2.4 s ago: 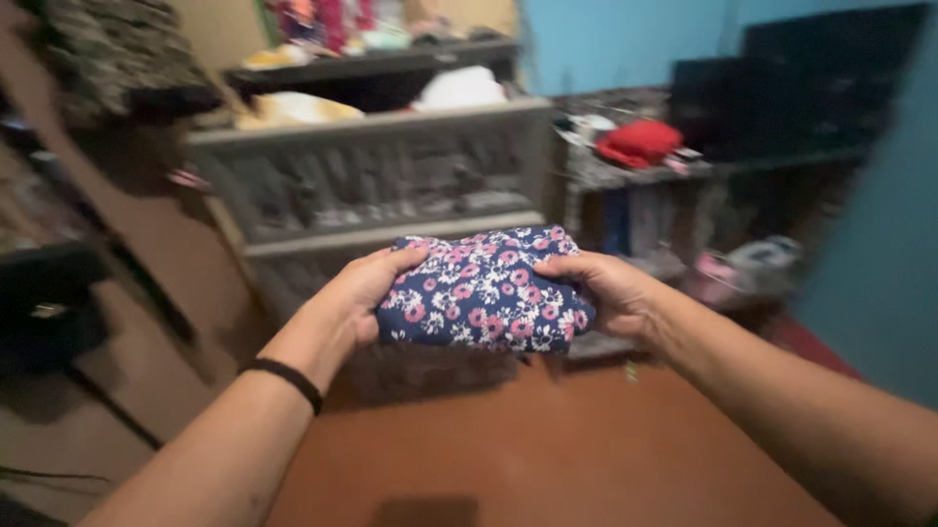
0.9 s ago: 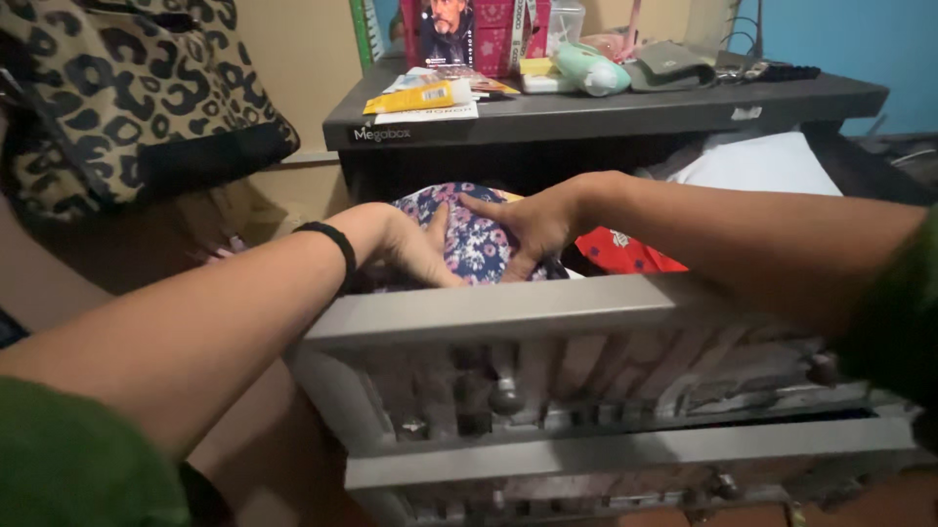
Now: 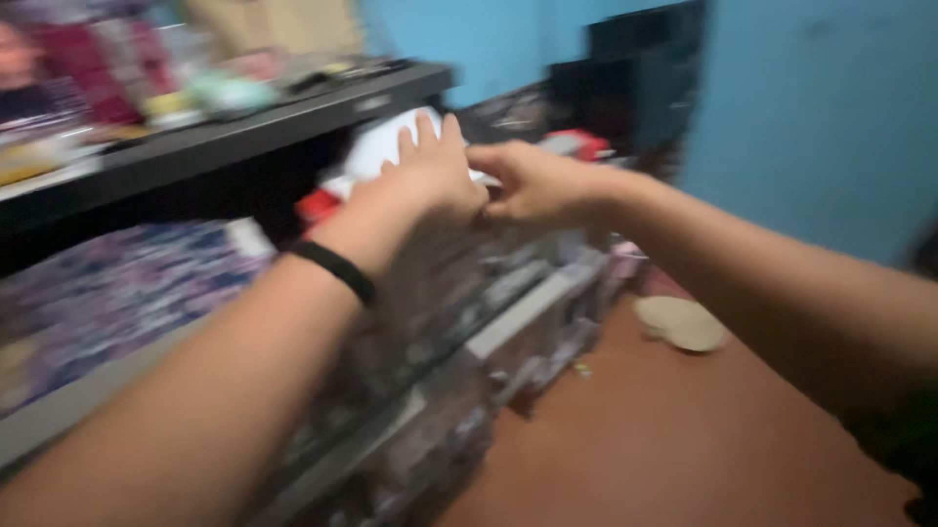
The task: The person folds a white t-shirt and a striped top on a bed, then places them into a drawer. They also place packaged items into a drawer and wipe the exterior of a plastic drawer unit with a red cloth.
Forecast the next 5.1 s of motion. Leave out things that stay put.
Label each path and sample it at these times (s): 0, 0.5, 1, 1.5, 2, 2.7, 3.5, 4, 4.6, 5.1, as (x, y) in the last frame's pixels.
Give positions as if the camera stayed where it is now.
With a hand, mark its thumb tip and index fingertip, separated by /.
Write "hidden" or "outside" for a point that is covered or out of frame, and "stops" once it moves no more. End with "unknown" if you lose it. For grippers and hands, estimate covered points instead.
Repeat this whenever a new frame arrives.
left hand: (485, 203)/(445, 116) outside outside outside outside outside outside outside outside outside
right hand: (474, 223)/(438, 172) outside outside outside outside outside unknown

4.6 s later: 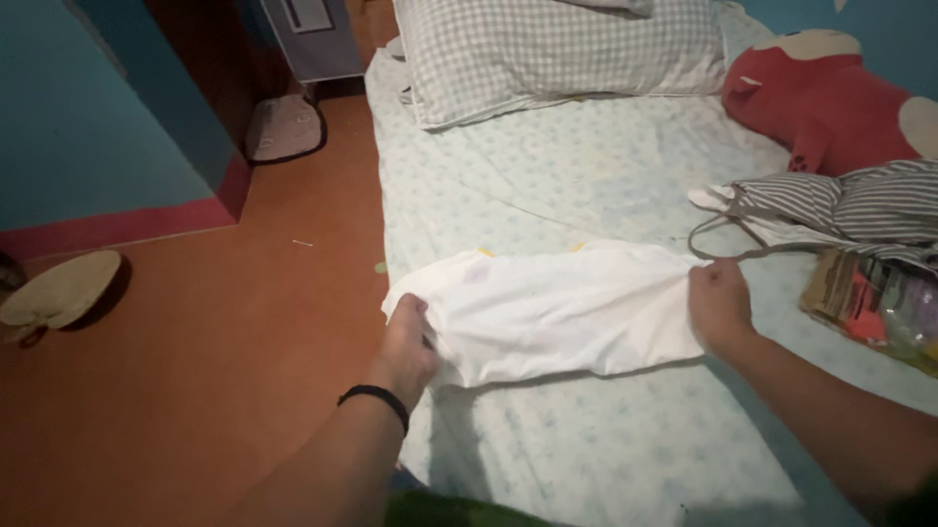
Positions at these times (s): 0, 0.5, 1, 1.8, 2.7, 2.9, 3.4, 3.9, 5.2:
white t-shirt: (554, 313) (542, 247) (409, 275) (370, 241) (314, 78) outside (457, 226) (475, 343) (396, 231)
left hand: (425, 288)/(446, 297) (374, 140)/(411, 149) (259, 107)/(273, 106) outside outside outside (385, 107)/(374, 131) (446, 401)/(426, 386) (326, 255)/(364, 235)
right hand: (695, 267)/(692, 272) (673, 140)/(623, 152) (648, 127)/(630, 101) outside outside outside (538, 82)/(531, 93) (573, 345)/(575, 340) (475, 236)/(459, 221)

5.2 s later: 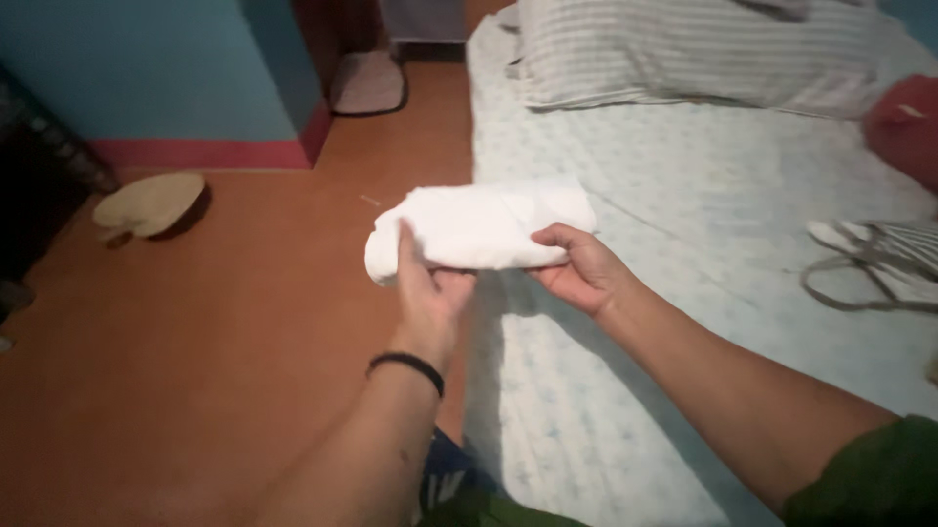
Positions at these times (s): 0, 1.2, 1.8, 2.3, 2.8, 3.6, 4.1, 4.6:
right hand: (542, 237)/(527, 220) outside unknown

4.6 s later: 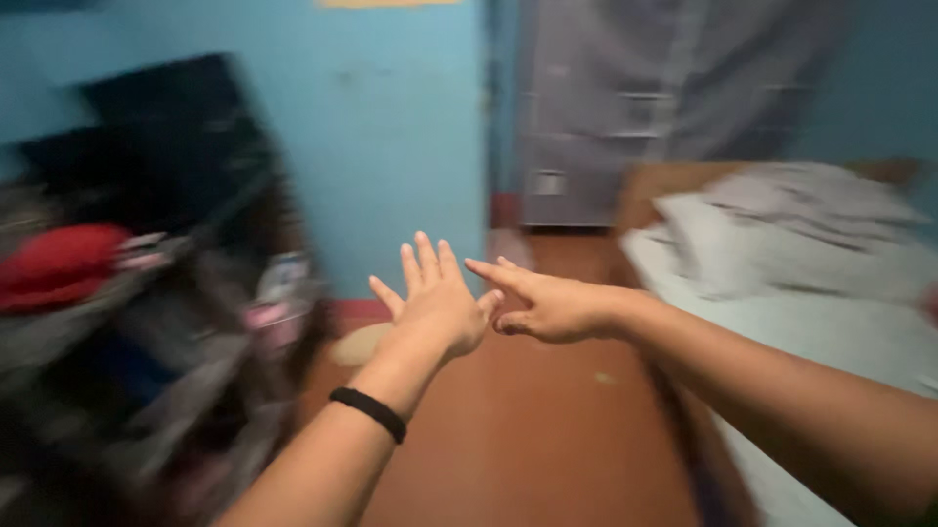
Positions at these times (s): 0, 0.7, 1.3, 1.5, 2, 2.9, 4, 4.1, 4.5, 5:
striped top: hidden outside outside outside outside outside (751, 374) (773, 386) (816, 377) (829, 387)
left hand: (499, 297)/(436, 242) (768, 292)/(721, 235) (866, 328)/(845, 276) (876, 349)/(854, 302) (866, 412)/(831, 364) (736, 383)/(742, 390) (706, 206)/(689, 201) (766, 211)/(749, 200) (787, 312)/(757, 275) (787, 299)/(783, 284)
right hand: (494, 327)/(468, 258) (762, 307)/(765, 254) (906, 372)/(918, 339) outside (937, 431)/outside (857, 412)/(857, 420) (822, 208)/(798, 216) (784, 239)/(765, 246) (833, 187)/(817, 202) (866, 215)/(848, 229)

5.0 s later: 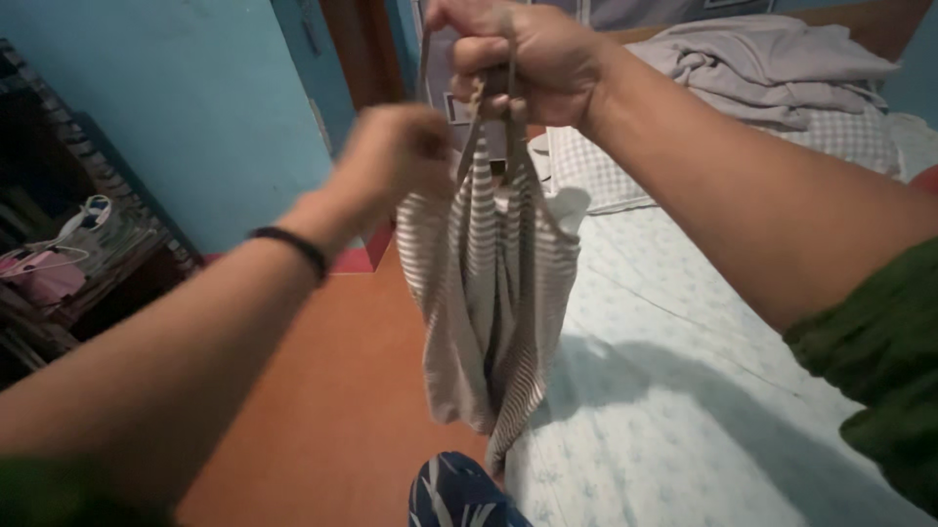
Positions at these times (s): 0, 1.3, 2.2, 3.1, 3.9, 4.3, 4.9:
striped top: (491, 285) (485, 270) (444, 239) (411, 305) (41, 370) outside outside
left hand: (456, 167)/(458, 149) (466, 75)/(476, 95) (354, 132)/(356, 157) (299, 326)/(271, 321) outside outside outside
right hand: outside/(450, 29) (456, 57)/(461, 48) (507, 83)/(491, 104) (507, 260)/(508, 251) (284, 207)/(311, 192) (192, 140)/(225, 146) (21, 87)/(55, 86)

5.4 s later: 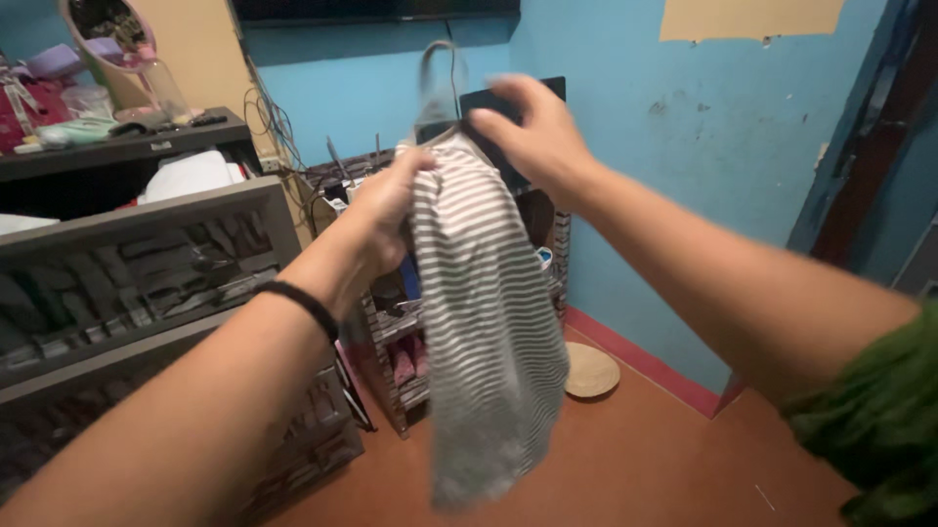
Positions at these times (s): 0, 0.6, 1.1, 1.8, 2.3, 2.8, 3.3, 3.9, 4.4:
striped top: (484, 315) (456, 305) (398, 277) (324, 260) (180, 266) outside outside outside outside
left hand: (433, 155)/(452, 167) (292, 137)/(394, 177) (355, 208)/(384, 220) (247, 188)/(259, 194) (91, 177)/(54, 147) outside outside outside outside
right hand: (468, 104)/(484, 78) (459, 188)/(445, 205) (423, 166)/(392, 183) (327, 182)/(315, 148) (186, 134)/(188, 117) outside outside outside outside

